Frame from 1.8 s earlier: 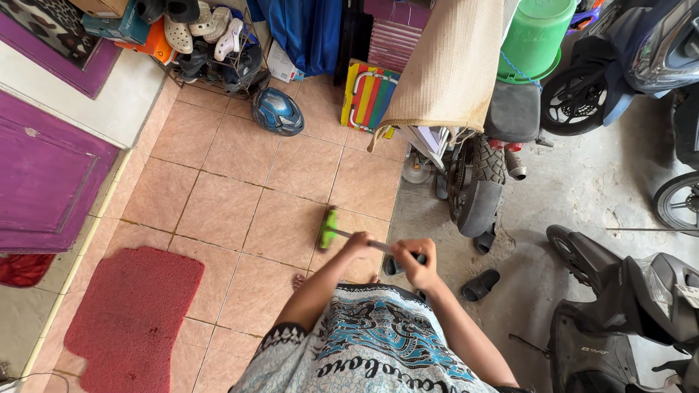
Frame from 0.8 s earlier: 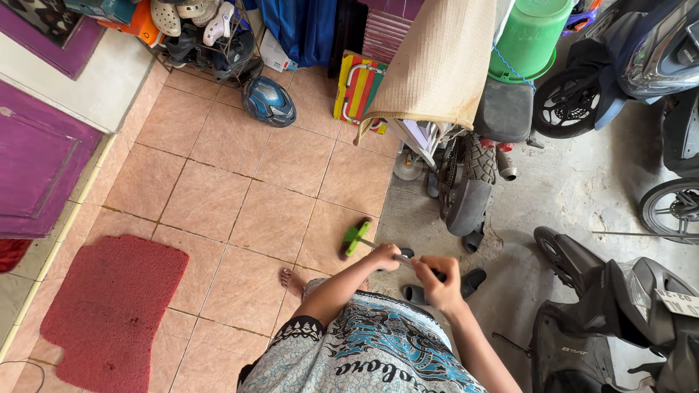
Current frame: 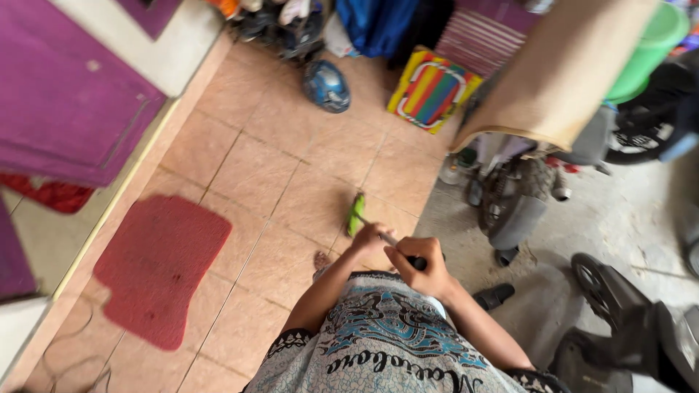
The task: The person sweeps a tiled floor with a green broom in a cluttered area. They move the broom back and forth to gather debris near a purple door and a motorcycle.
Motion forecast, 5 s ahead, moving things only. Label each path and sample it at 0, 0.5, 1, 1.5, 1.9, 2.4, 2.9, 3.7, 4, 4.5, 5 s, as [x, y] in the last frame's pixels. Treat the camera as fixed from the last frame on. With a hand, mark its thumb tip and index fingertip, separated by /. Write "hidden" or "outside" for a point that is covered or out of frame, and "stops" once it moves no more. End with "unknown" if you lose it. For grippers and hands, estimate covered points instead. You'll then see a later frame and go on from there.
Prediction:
green broom with grey handle: [377, 231] [254, 227] [212, 221] [218, 171] [137, 72] [145, 61] [127, 23] [215, 75] [233, 59] outside outside
left hand: [395, 234]/[387, 238] [287, 223]/[283, 223] [247, 223]/[241, 221] [258, 191]/[256, 188] [212, 126]/[211, 119] [201, 108]/[200, 110] [186, 78]/[183, 76] [251, 117]/[243, 122] [265, 104]/[254, 109] [255, 36]/[253, 41] [230, 12]/[223, 12]
right hand: [388, 252]/[395, 266] [284, 293]/[301, 302] [181, 250]/[209, 244] [169, 156]/[189, 158] [82, 39]/[110, 56] [114, 44]/[119, 57] outside/[104, 15] [235, 66]/[230, 78] [241, 51]/[241, 64] outside outside

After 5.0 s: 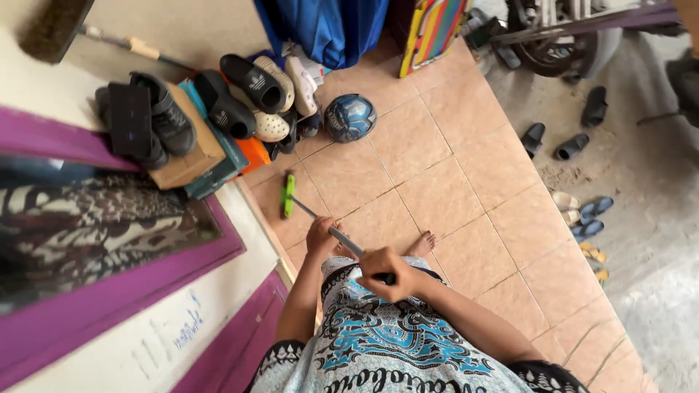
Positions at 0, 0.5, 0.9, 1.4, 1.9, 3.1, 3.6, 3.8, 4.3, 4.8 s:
green broom with grey handle: [318, 218] [304, 204] [305, 207] [341, 223] [322, 219] [432, 188] [465, 201] [519, 201] [472, 175] [519, 177]
left hand: [341, 225]/[333, 229] [326, 212]/[324, 210] [329, 224]/[317, 222] [363, 228]/[355, 234] [339, 219]/[335, 227] [434, 198]/[426, 202] [451, 207]/[452, 209] [507, 208]/[499, 213] [465, 186]/[458, 185] [510, 188]/[501, 189]
right hand: [363, 283]/[384, 286] [362, 245]/[372, 253] [352, 260]/[367, 268] [375, 256]/[388, 269] [374, 223]/[385, 239] [513, 189]/[510, 207] [552, 207]/[546, 212] [613, 212]/[607, 228] [566, 194]/[561, 200] [591, 184]/[591, 199]

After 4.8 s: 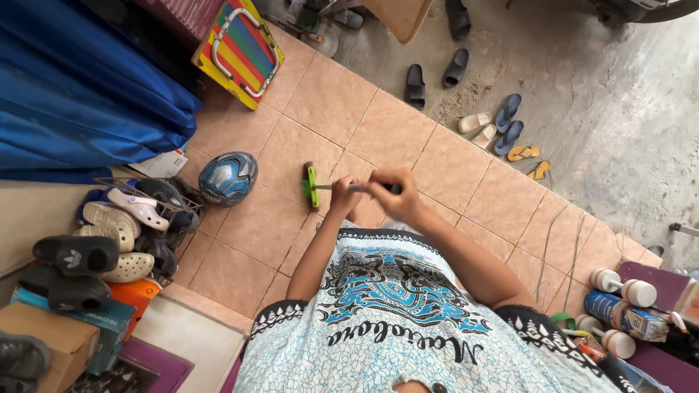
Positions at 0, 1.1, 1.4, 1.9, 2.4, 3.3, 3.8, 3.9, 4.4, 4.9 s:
green broom with grey handle: [337, 187] [382, 185] [390, 200] [380, 214] [419, 183] [333, 272] [292, 303] [295, 302] [230, 335] [256, 297]
left hand: [361, 182]/[355, 187] [393, 173]/[385, 181] [404, 190]/[398, 194] [394, 200]/[391, 201] [429, 173]/[427, 173] [353, 240]/[351, 244] [322, 264]/[321, 266] [328, 263]/[327, 267] [257, 290]/[256, 293] [285, 252]/[286, 254]
right hand: [364, 186]/[376, 198] [400, 208]/[409, 213] [443, 195]/[447, 201] [424, 213]/[430, 215] [442, 201]/[448, 202] [354, 349]/[371, 339] [292, 365]/[309, 362] [280, 373]/[299, 370] [245, 364]/[251, 366] [254, 330]/[264, 336]

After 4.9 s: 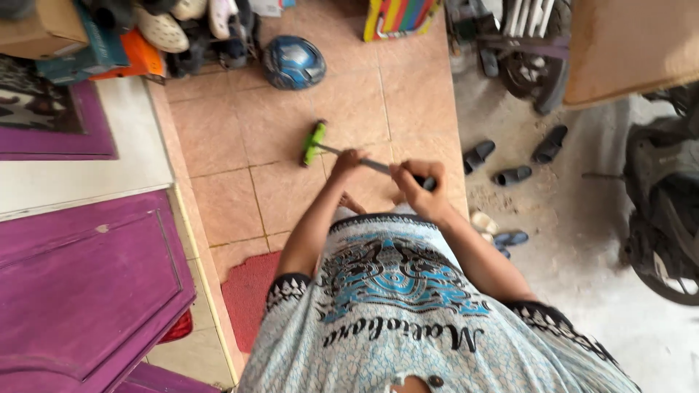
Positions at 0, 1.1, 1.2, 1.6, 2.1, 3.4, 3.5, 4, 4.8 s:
green broom with grey handle: [348, 156] [447, 177] [462, 182] [486, 163] [450, 120] [503, 146] [530, 162] [534, 187] [375, 219]
left hand: [372, 153]/[366, 157] [451, 185]/[442, 186] [465, 190]/[456, 190] [480, 171]/[473, 171] [454, 128]/[443, 133] [490, 164]/[483, 164] [510, 175]/[503, 174] [512, 191]/[504, 190] [384, 212]/[384, 209]
right hand: [393, 167]/[391, 180] [535, 201]/[535, 219] [546, 209]/[544, 227] [553, 187]/[557, 200] [503, 135]/[510, 149] [546, 154]/[545, 162] [551, 169]/[547, 173] [559, 248]/[571, 260] [450, 249]/[458, 252]

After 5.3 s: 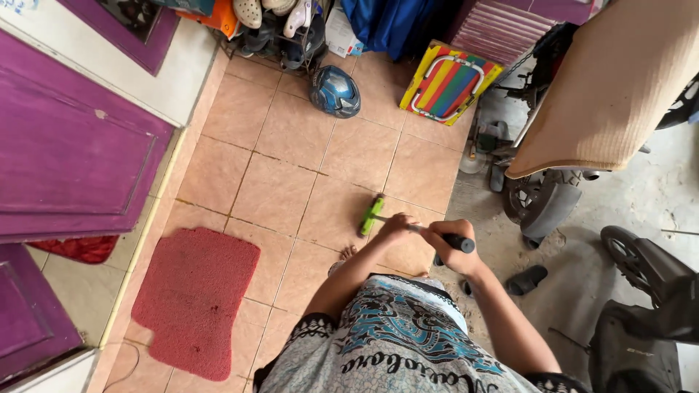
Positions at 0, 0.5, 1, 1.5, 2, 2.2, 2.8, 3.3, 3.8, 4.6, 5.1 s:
green broom with grey handle: [398, 223] [334, 216] [390, 220] [405, 212] [397, 205] [424, 210] [405, 195] [460, 225] [472, 224] [472, 259] [371, 238]
left hand: [417, 227]/[421, 224] [358, 216]/[354, 217] [409, 223]/[403, 224] [425, 216]/[417, 223] [415, 211]/[408, 217] [438, 223]/[436, 225] [418, 206]/[425, 205] [465, 237]/[457, 235] [478, 237]/[473, 237] [469, 266]/[470, 260] [395, 234]/[398, 228]
right hand: [425, 234]/[426, 240] [391, 228]/[394, 241] [447, 232]/[449, 249] [495, 244]/[454, 234] [487, 221]/[451, 227] [503, 226]/[469, 232] [506, 209]/[470, 216] [568, 215]/[522, 226] [590, 238]/[546, 242] [445, 263]/[446, 260] [388, 286]/[381, 279]

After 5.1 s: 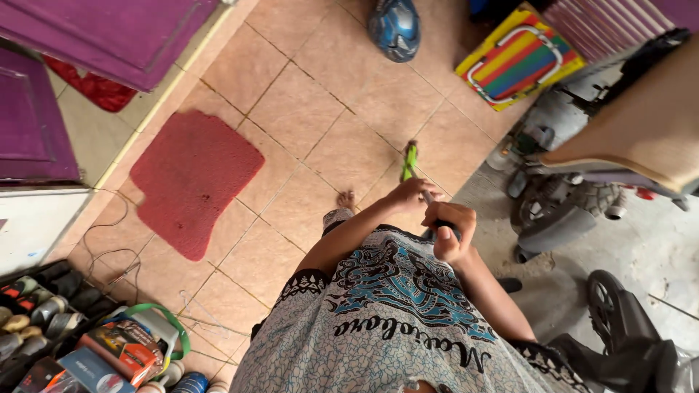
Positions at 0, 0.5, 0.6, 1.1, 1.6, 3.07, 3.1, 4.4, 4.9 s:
green broom with grey handle: [422, 189] [363, 146] [366, 136] [364, 102] [342, 47] outside outside outside [402, 44]
left hand: [436, 200]/[441, 195] [390, 161]/[388, 161] [390, 152]/[387, 153] [388, 118]/[381, 124] [363, 85]/[366, 80] [294, 6]/[293, 1] [293, 7]/[293, 3] [355, 35]/[352, 34] [397, 90]/[392, 90]
right hand: [445, 227]/[429, 223] [391, 194]/[378, 189] [386, 182]/[376, 181] [410, 103]/[392, 117] [382, 11]/[364, 38] outside outside outside outside/[401, 16]

